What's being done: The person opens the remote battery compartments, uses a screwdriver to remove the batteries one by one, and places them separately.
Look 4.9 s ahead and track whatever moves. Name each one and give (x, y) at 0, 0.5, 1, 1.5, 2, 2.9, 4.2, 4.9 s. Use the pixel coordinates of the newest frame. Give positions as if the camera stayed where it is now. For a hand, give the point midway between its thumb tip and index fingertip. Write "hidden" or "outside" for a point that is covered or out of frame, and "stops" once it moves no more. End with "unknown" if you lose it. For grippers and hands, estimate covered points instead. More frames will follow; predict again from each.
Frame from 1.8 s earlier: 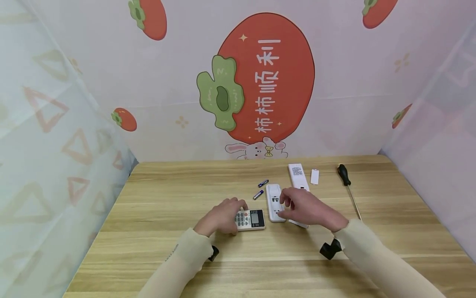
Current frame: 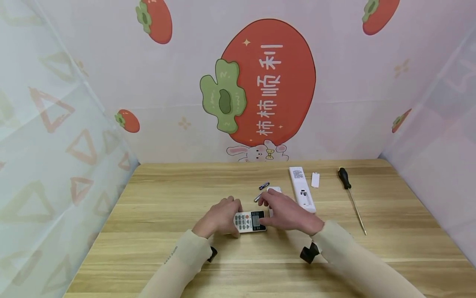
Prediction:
white remote with display: (248, 222) (247, 221) (247, 219) (248, 220) (248, 224) (247, 232) (245, 230) (245, 223)
left hand: (237, 228) (237, 226) (234, 221) (234, 223) (235, 226) (241, 238) (239, 236) (234, 228)
right hand: (256, 215) (254, 213) (255, 213) (254, 215) (255, 216) (253, 226) (253, 231) (255, 226)

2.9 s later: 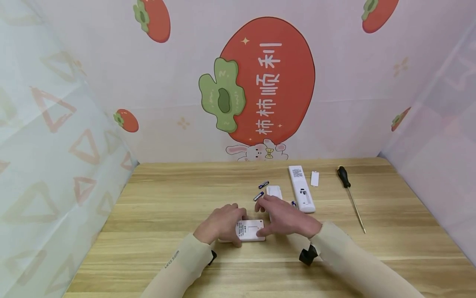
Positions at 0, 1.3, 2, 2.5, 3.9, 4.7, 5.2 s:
white remote with display: (246, 231) (245, 229) (245, 222) stops
left hand: (240, 237) (238, 235) (233, 227) (233, 223) (232, 215) stops

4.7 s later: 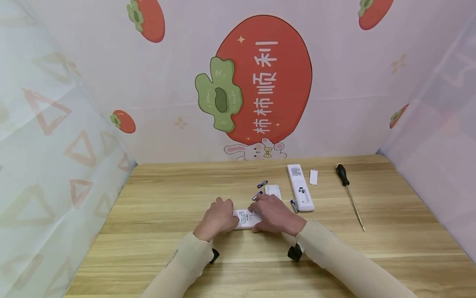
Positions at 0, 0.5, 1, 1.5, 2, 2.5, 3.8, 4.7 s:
left hand: (229, 218) (231, 218) (232, 218) (229, 218) (225, 215) (222, 216) (200, 198) (196, 197)

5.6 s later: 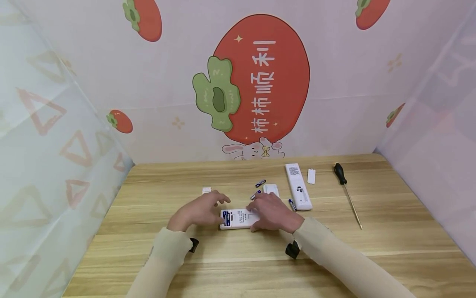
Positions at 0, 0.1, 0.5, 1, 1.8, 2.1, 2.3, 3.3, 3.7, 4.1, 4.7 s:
left hand: (222, 212) (224, 216) (227, 223) stops
right hand: (245, 221) (245, 221) (246, 221) (245, 221) (245, 221) (246, 220) (246, 219) (272, 189) (298, 178) (312, 173) (336, 171)

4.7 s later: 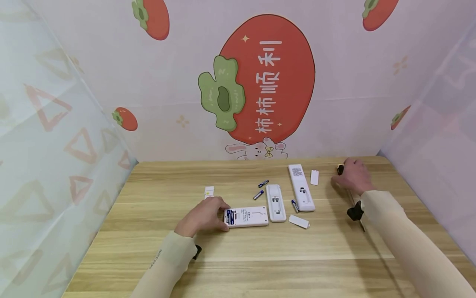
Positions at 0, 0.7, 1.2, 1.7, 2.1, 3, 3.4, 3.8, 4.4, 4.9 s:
black and yellow screwdriver: (349, 190) (349, 190) (349, 190) (347, 188) (345, 187) (334, 169) (327, 163) (321, 160) (303, 170) (285, 178)
right hand: (340, 173) (338, 183) (343, 182) unknown

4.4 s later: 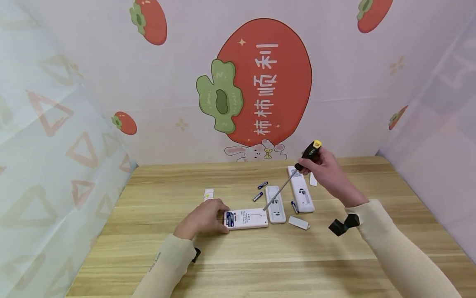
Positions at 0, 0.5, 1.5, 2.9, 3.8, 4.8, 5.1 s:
black and yellow screwdriver: (295, 171) (280, 180) (259, 191) (237, 195) (229, 196) (244, 196) (243, 205)
right hand: (298, 158) (283, 167) (261, 182) (233, 191) (225, 196) (240, 195) (236, 211)

